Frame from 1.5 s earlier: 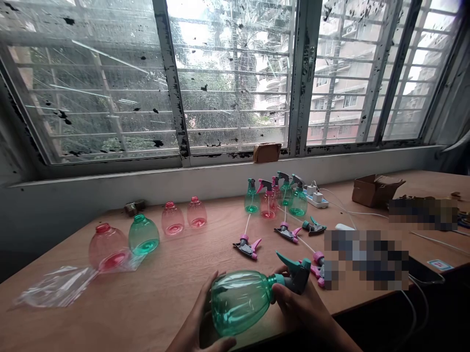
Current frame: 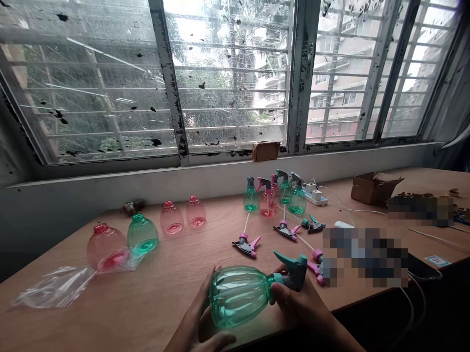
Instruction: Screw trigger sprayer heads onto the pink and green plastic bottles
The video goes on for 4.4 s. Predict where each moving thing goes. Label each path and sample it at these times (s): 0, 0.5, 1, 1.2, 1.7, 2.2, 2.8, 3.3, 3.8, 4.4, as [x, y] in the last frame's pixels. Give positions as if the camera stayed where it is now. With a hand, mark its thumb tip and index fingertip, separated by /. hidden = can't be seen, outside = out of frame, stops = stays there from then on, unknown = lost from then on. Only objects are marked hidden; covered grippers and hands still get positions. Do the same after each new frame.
left hand: [228, 327]/[218, 269] [226, 318]/[211, 264] [224, 311]/[210, 264] [218, 306]/[208, 263] [219, 313]/[212, 272] [219, 310]/[212, 269] [217, 307]/[215, 268] [222, 316]/[215, 268] [225, 315]/[215, 268] [222, 310]/[214, 268]

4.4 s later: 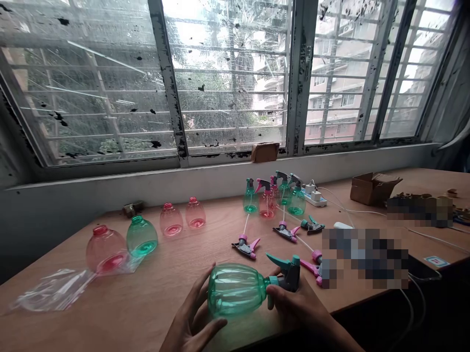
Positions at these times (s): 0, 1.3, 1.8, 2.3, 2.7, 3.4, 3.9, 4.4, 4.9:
left hand: [222, 312]/[214, 269] [219, 314]/[209, 269] [220, 312]/[212, 277] [219, 315]/[213, 271] [214, 296]/[217, 273] [207, 299]/[210, 279] [211, 309]/[210, 277] [219, 315]/[212, 277] [219, 313]/[215, 273]

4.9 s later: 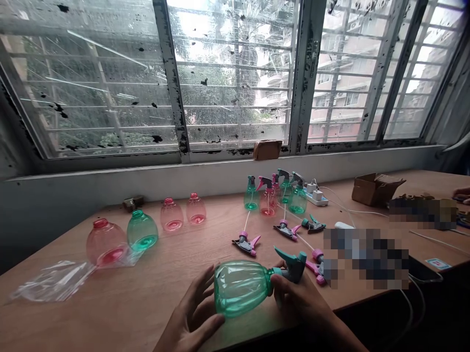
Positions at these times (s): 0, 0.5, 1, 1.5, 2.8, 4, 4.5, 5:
left hand: [219, 308]/[216, 268] [213, 298]/[216, 269] [218, 315]/[216, 279] [217, 308]/[219, 271] [220, 313]/[216, 272] [220, 316]/[214, 272] [220, 317]/[212, 273] [224, 318]/[215, 271]
right hand: [272, 275]/[273, 275] [269, 282]/[273, 277] [269, 279]/[273, 279] [270, 286]/[270, 281] [271, 279]/[274, 280] [271, 286]/[272, 281] stops

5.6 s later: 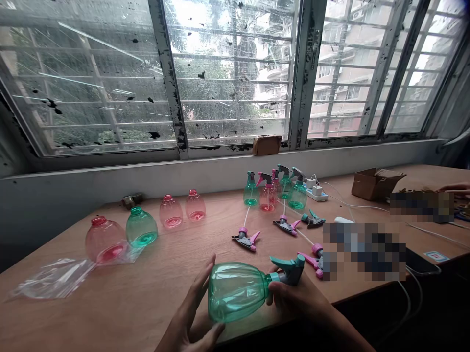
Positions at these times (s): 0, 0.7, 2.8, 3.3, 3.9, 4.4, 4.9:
green plastic bottle: [237, 291] [236, 286] [234, 211] [238, 204] stops
teal and grey trigger sprayer head: [291, 270] [293, 273] [234, 175] [234, 181] [237, 179] stops
pink plastic bottle: [170, 212] [170, 212] [170, 212] [170, 212] [170, 212] [170, 212] [188, 232]
pink and grey trigger sprayer head: [245, 242] [245, 242] [245, 242] [245, 242] [245, 242] [247, 244] [281, 247]
left hand: [220, 315]/[213, 267] [217, 301]/[216, 265] [225, 309]/[214, 267] unknown
right hand: [268, 284]/[269, 278] [267, 283]/[269, 276] [232, 192]/[241, 196] [233, 188]/[236, 189] [241, 209]/[243, 201] [249, 248]/[240, 229] [270, 250]/[269, 240]

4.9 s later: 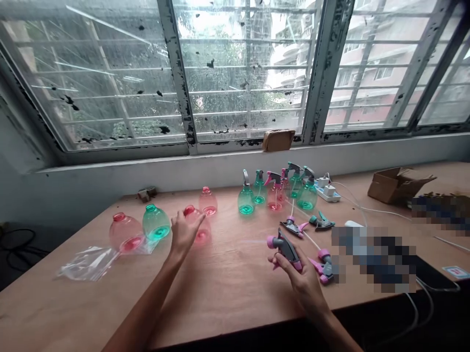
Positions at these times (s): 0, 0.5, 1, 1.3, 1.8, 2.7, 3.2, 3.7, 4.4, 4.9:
pink plastic bottle: [198, 227] [223, 276] [220, 279] [221, 276] [233, 276] [238, 284] [238, 277] stops
pink and grey trigger sprayer head: [287, 252] [302, 256] [301, 258] [306, 260] [279, 273] [283, 280] stops
left hand: [200, 213]/[194, 207] [232, 289]/[214, 260] [227, 286]/[208, 260] [225, 283]/[209, 260] [232, 291]/[221, 264] [239, 299]/[220, 259] [229, 286]/[218, 252] [233, 298]/[219, 257] [225, 288]/[216, 257] [222, 285]/[218, 261]
right hand: [277, 255]/[276, 244] [299, 252]/[294, 258] [292, 257]/[290, 262] [297, 258]/[295, 264] [269, 276]/[269, 266] [265, 285]/[267, 278] stops

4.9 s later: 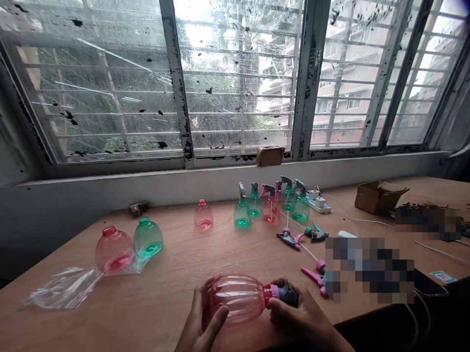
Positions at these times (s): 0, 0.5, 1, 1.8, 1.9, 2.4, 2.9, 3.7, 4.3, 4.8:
pink and grey trigger sprayer head: [286, 294] [292, 290] [292, 290] [289, 293] [289, 293] [289, 294] [294, 292] [296, 287] [292, 290] [293, 291]
left hand: [222, 302]/[216, 278] [214, 302]/[218, 272] [219, 303]/[219, 275] [225, 313]/[216, 275] [227, 316]/[217, 277] [229, 327]/[218, 273] [218, 307]/[228, 288] [219, 309]/[221, 275] [222, 317]/[218, 276] [226, 317]/[217, 275]
right hand: [267, 299]/[268, 296] [277, 294]/[274, 284] [275, 292]/[273, 286] [271, 298]/[271, 291] [271, 297]/[271, 291] [271, 299]/[271, 293] [276, 296]/[274, 289] [280, 290]/[277, 283] [276, 293]/[274, 288] [276, 294]/[274, 288]

